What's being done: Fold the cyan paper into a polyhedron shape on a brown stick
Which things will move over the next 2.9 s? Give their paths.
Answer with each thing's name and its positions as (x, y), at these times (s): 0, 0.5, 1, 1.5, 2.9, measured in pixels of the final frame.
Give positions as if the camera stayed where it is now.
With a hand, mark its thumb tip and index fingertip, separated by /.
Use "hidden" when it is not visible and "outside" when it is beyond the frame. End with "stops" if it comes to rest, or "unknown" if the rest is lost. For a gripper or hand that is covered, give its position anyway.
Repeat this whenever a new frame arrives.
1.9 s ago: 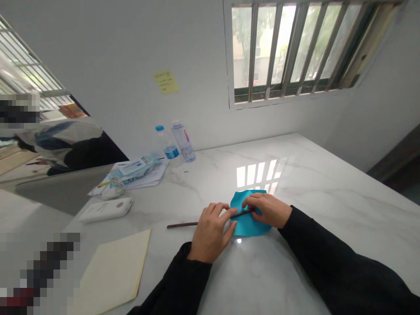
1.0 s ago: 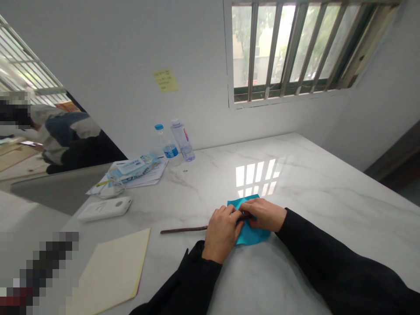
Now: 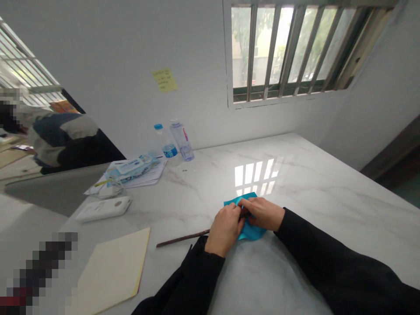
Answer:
cyan folded paper: (247, 222) (245, 220) (241, 196) (241, 219) (243, 216)
brown stick: (200, 234) (196, 233) (197, 215) (194, 228) (199, 219)
left hand: (242, 218)/(242, 217) (239, 215)/(240, 213) (240, 196)/(241, 190) (237, 217)/(239, 217) (237, 219)/(241, 221)
right hand: (252, 216)/(240, 211) (249, 213)/(237, 204) (259, 181)/(254, 179) (251, 198)/(245, 195) (252, 196)/(247, 196)

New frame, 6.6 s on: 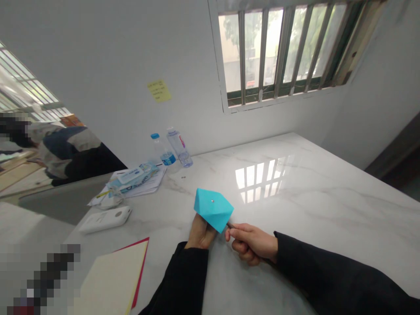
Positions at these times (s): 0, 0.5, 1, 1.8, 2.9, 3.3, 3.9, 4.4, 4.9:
cyan folded paper: hidden (214, 208) (217, 208) hidden (240, 213) (241, 211) (238, 198) (227, 198) (232, 199)
brown stick: (232, 227) (233, 229) (233, 232) (233, 232) (253, 259) stops
right hand: (226, 231)/(230, 240) (227, 232)/(230, 239) (226, 236)/(230, 242) (233, 236)/(230, 236) (238, 213)/(233, 207) (240, 211)/(236, 203) (243, 201)/(243, 199) (246, 201)/(246, 201) (248, 198)/(248, 198)

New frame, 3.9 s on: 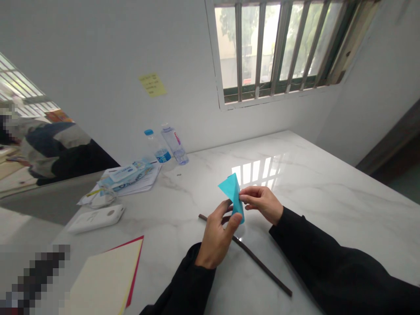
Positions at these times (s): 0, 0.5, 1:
cyan folded paper: (234, 195) (223, 195) (228, 196)
left hand: (241, 211)/(242, 198) (222, 200)/(222, 200) (224, 204)/(216, 186)

